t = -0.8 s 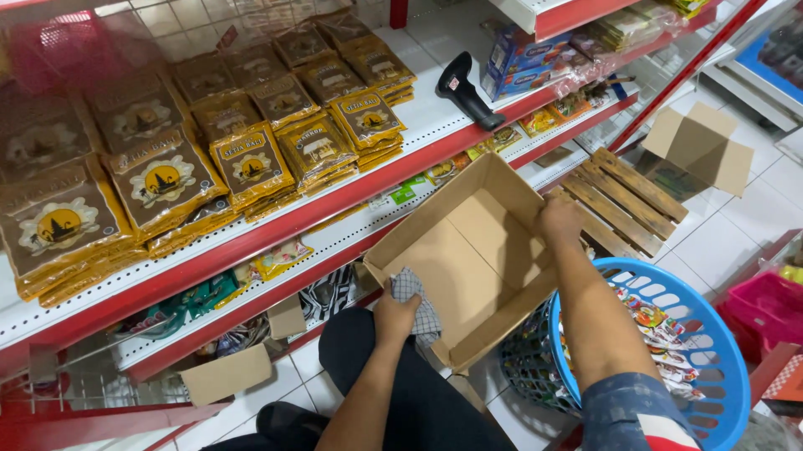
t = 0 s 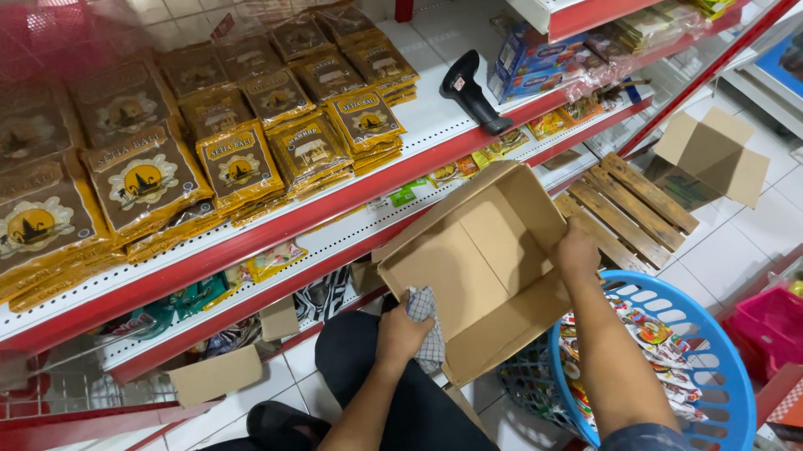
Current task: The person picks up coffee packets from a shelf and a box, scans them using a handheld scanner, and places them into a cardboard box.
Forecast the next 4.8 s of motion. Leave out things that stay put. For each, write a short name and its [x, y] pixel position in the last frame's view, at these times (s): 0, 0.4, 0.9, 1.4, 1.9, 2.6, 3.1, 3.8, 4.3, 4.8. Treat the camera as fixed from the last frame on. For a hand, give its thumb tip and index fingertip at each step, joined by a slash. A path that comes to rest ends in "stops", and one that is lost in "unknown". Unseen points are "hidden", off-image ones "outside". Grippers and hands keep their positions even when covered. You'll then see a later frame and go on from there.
empty open cardboard box: [474, 271] [476, 275] [473, 280] [484, 277] [475, 280] [483, 294] [488, 300] [481, 266] [486, 274] [487, 292]
grey checkered cloth: [425, 323] [425, 312] [419, 318] [427, 321] [416, 315] [428, 328] [429, 327] [418, 311] [433, 312] [460, 324]
left hand: [432, 320]/[407, 291] [431, 311]/[401, 286] [421, 304]/[399, 287] [422, 315]/[414, 306] [416, 306]/[391, 284] [431, 318]/[411, 307] [421, 320]/[414, 320] [414, 305]/[402, 296] [431, 307]/[419, 294] [456, 322]/[451, 307]
right hand: [562, 240]/[567, 229] [564, 232]/[564, 220] [554, 231]/[549, 221] [567, 207]/[568, 196] [544, 207]/[547, 200] [547, 228]/[545, 219] [555, 279]/[590, 253] [543, 283]/[565, 263] [523, 314]/[535, 297] [514, 346]/[525, 327]

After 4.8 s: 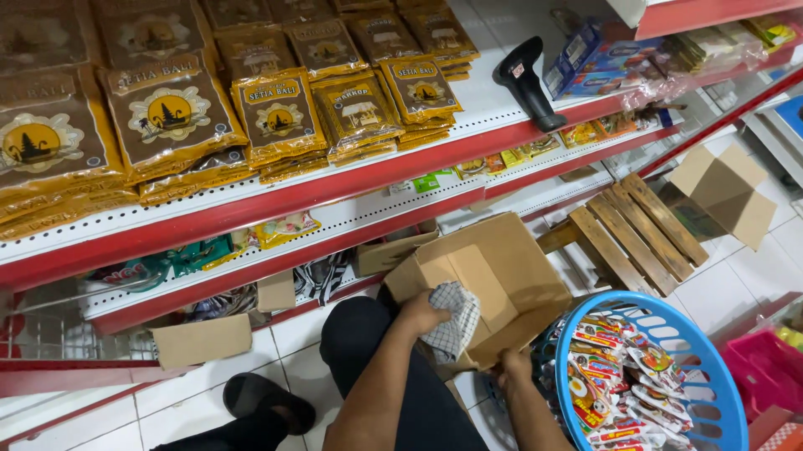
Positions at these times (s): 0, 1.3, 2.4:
grey checkered cloth: [453, 319] [477, 309] [346, 362]
left hand: [449, 316]/[445, 301] [479, 303]/[453, 281] [310, 378]/[321, 358]
right hand: [500, 347]/[512, 330] [476, 332]/[455, 325] [386, 359]/[394, 326]

